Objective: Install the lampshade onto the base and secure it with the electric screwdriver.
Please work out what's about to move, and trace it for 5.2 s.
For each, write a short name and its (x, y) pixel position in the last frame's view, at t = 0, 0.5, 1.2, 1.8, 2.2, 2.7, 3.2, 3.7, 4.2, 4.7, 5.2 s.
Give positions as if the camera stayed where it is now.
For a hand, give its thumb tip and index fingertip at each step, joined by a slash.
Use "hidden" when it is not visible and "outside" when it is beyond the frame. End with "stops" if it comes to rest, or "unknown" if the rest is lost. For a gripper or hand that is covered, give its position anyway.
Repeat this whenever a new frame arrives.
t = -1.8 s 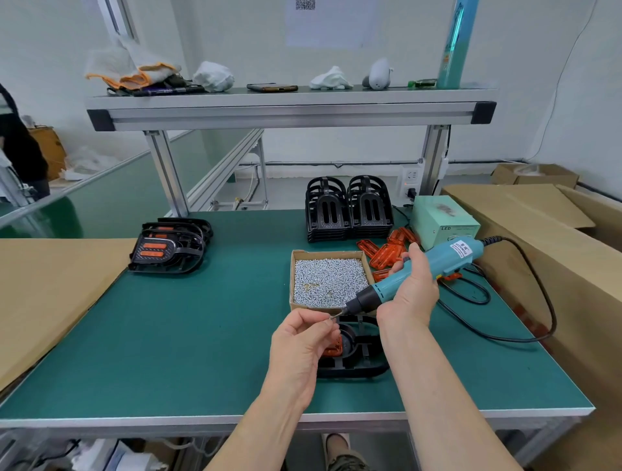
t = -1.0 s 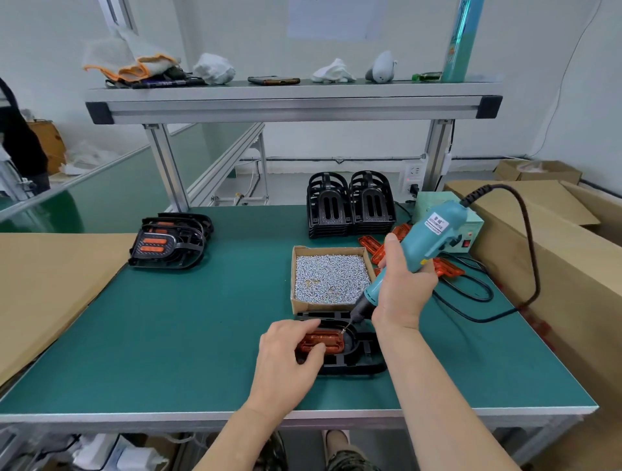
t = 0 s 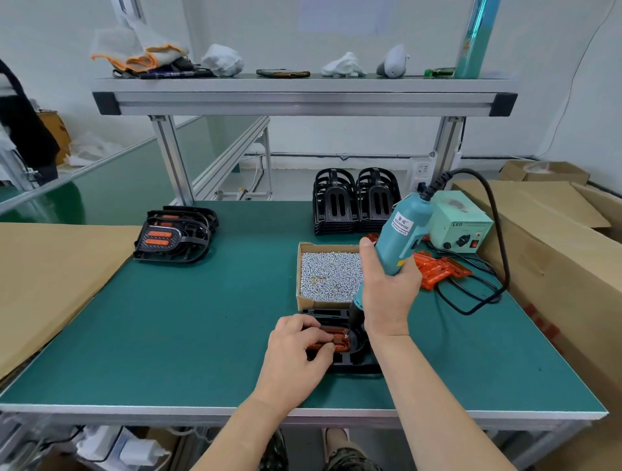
teal electric screwdriver: (394, 251) (379, 249) (415, 234) (428, 255) (428, 255) (419, 257) (416, 257) (417, 256) (402, 255) (361, 251) (340, 250)
black tail light with orange lampshade: (350, 343) (349, 342) (354, 344) (347, 345) (347, 345) (347, 345) (347, 345) (347, 345) (347, 345) (341, 347) (337, 347)
small silver screw: hidden hidden hidden hidden hidden (322, 314) (320, 314) (323, 314) (316, 327) hidden hidden
left hand: (332, 342)/(336, 338) (331, 342)/(335, 339) (332, 313)/(336, 306) (306, 282)/(313, 286) (323, 281)/(324, 279) (319, 319)/(317, 312) (319, 323)/(316, 316) (322, 324)/(317, 317) (318, 330)/(313, 286) (327, 370)/(296, 297) (326, 368)/(293, 298)
right hand: (364, 238)/(369, 254) (352, 243)/(358, 257) (391, 215)/(393, 233) (411, 231)/(412, 245) (413, 231)/(415, 242) (410, 225)/(408, 238) (404, 225)/(402, 240) (404, 227)/(404, 240) (385, 228)/(388, 241) (335, 237)/(338, 257) (312, 241)/(322, 262)

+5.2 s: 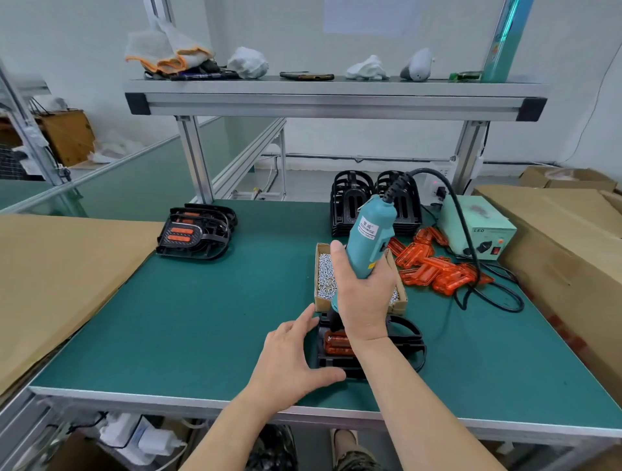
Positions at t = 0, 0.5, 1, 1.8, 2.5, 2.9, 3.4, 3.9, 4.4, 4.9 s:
teal electric screwdriver: (363, 253) (359, 249) (403, 240) (374, 272) stops
black tail light with orange lampshade: (354, 349) (352, 349) (362, 348) (367, 347) (350, 337) (309, 293) (272, 296) (227, 276) (199, 249) (199, 241)
left hand: (344, 369)/(312, 298) (345, 368)/(312, 297) (345, 374)/(335, 330) (345, 372)/(331, 328) (313, 336)/(295, 298) (277, 309)/(249, 303) (251, 303)/(257, 311) (215, 263)/(216, 264) (195, 238)/(194, 230) (201, 234)/(202, 221)
right hand: (335, 242)/(344, 263) (330, 245)/(338, 261) (400, 213)/(390, 227) (395, 280)/(391, 276) (375, 310)/(377, 315) (349, 284)/(351, 285) (320, 289)/(315, 309) (312, 303)/(303, 307) (309, 307)/(301, 308) (309, 308)/(300, 309)

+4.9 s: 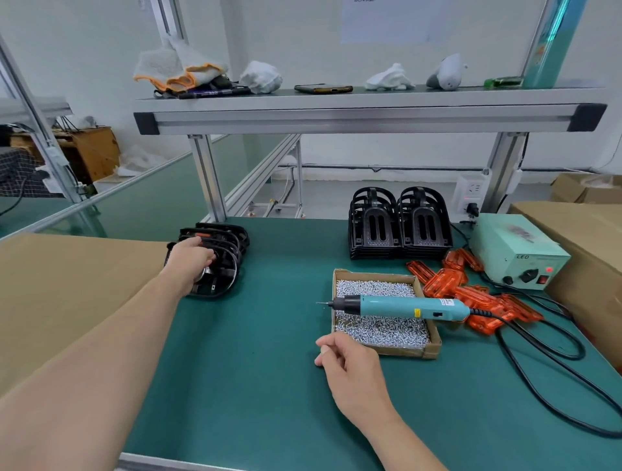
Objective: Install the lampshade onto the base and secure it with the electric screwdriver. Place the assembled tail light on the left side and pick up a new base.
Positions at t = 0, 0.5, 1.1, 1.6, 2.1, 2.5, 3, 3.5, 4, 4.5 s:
black tail light with orange lampshade: (207, 267) (194, 271) (187, 266) (189, 262) (188, 263) stops
left hand: (209, 259)/(212, 244) (246, 294)/(247, 285) (235, 288)/(228, 276) (235, 287)/(224, 282) (235, 294)/(240, 289) (277, 320)/(266, 300) (304, 340)/(287, 312) stops
right hand: (325, 349)/(315, 350) (325, 351)/(315, 349) (325, 350)/(314, 350) (326, 350)/(315, 349) (327, 350)/(314, 350) (326, 347)/(314, 349) (348, 304)/(335, 300) (377, 250)/(375, 231) (379, 246)/(373, 236) (376, 244)/(378, 240)

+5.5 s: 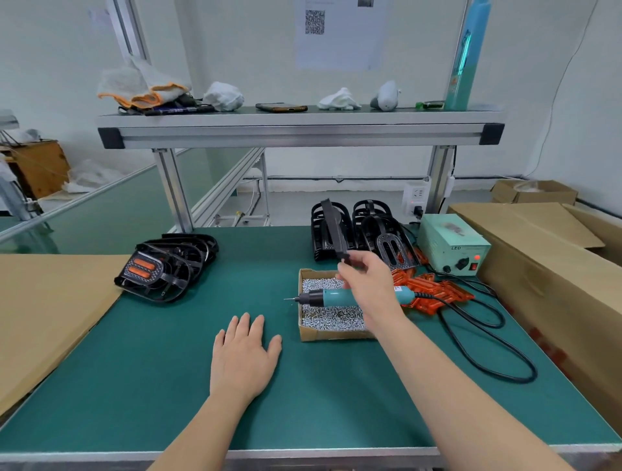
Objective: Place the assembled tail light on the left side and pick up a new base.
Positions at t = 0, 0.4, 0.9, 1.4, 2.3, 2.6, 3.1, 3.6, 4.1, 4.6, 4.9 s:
black plastic base: (335, 230) (327, 285) (310, 298) (315, 298) (346, 358) (350, 365) stops
orange lampshade: hidden hidden hidden hidden hidden hidden hidden hidden (393, 267) (381, 272) (354, 299)
left hand: (275, 331)/(259, 310) (270, 326)/(265, 321) (317, 322)/(317, 310) (323, 333)/(319, 309) (336, 400)/(337, 337) (346, 391)/(339, 347) (348, 392)/(340, 348) (348, 393)/(341, 349) (349, 391)/(339, 347) (341, 375)/(326, 324) (322, 356)/(309, 323)
right hand: (342, 266)/(343, 254) (315, 329)/(324, 321) (302, 356)/(314, 346) (310, 359)/(316, 333) (381, 335)/(374, 326) (383, 337)/(381, 333) (424, 278)/(416, 270) (391, 269)/(397, 268) (404, 262)/(406, 256) (395, 270)/(402, 262) (367, 298)/(375, 290)

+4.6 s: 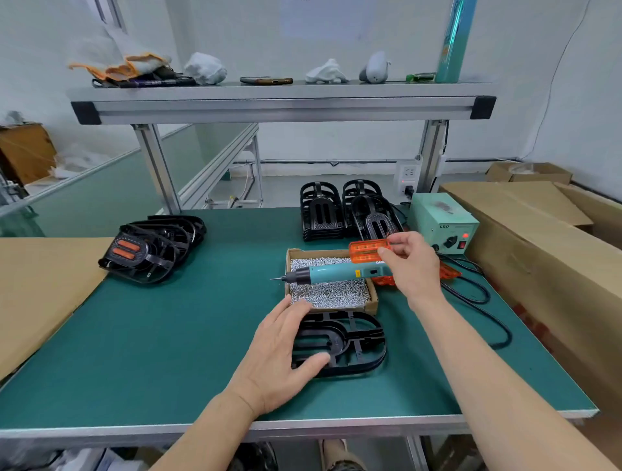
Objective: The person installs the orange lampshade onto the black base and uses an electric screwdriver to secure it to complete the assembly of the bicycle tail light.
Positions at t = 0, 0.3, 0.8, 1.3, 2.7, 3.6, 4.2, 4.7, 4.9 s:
teal electric screwdriver: (339, 271) (339, 271) (339, 271) (339, 271) (340, 268) (365, 252) (396, 257) (399, 260) (400, 255)
orange lampshade: (368, 251) (341, 277) (316, 316) (315, 327) (313, 343) stops
left hand: (324, 350)/(311, 301) (305, 331)/(293, 300) (306, 330)/(293, 297) (304, 338)/(299, 313) (303, 339)/(309, 334) (310, 282)/(317, 280) (309, 284)/(313, 291) (313, 291)/(316, 296) (306, 285)/(308, 292)
right hand: (382, 247)/(389, 240) (352, 275)/(360, 267) (329, 311)/(337, 303) (331, 326)/(330, 325) (339, 253)/(344, 264) (358, 231)/(358, 240) (385, 236)/(386, 243) (386, 237)/(391, 245) (388, 232)/(393, 239)

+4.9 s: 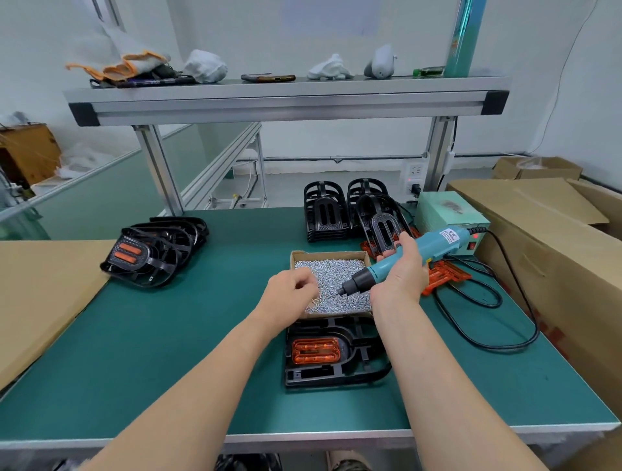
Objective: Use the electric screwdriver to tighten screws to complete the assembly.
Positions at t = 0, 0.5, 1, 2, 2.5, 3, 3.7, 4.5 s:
teal electric screwdriver: (408, 258) (410, 261) (410, 269) (407, 273) (408, 273) (406, 263) (396, 259) (376, 257)
small silver screw: hidden (320, 314) (322, 319) (320, 319) (323, 321) (323, 332) hidden hidden
left hand: (311, 289)/(313, 297) (322, 319)/(321, 318) (319, 325)/(320, 323) (318, 322)/(318, 323) (320, 328)/(322, 328) (321, 336)/(322, 335) (312, 350)/(324, 349) (311, 350)/(323, 348)
right hand: (395, 234)/(401, 242) (394, 237)/(400, 243) (394, 242)/(400, 248) (395, 245)/(400, 251) (394, 247)/(400, 253) (387, 240)/(396, 250) (369, 244)/(377, 256) (349, 248)/(357, 256)

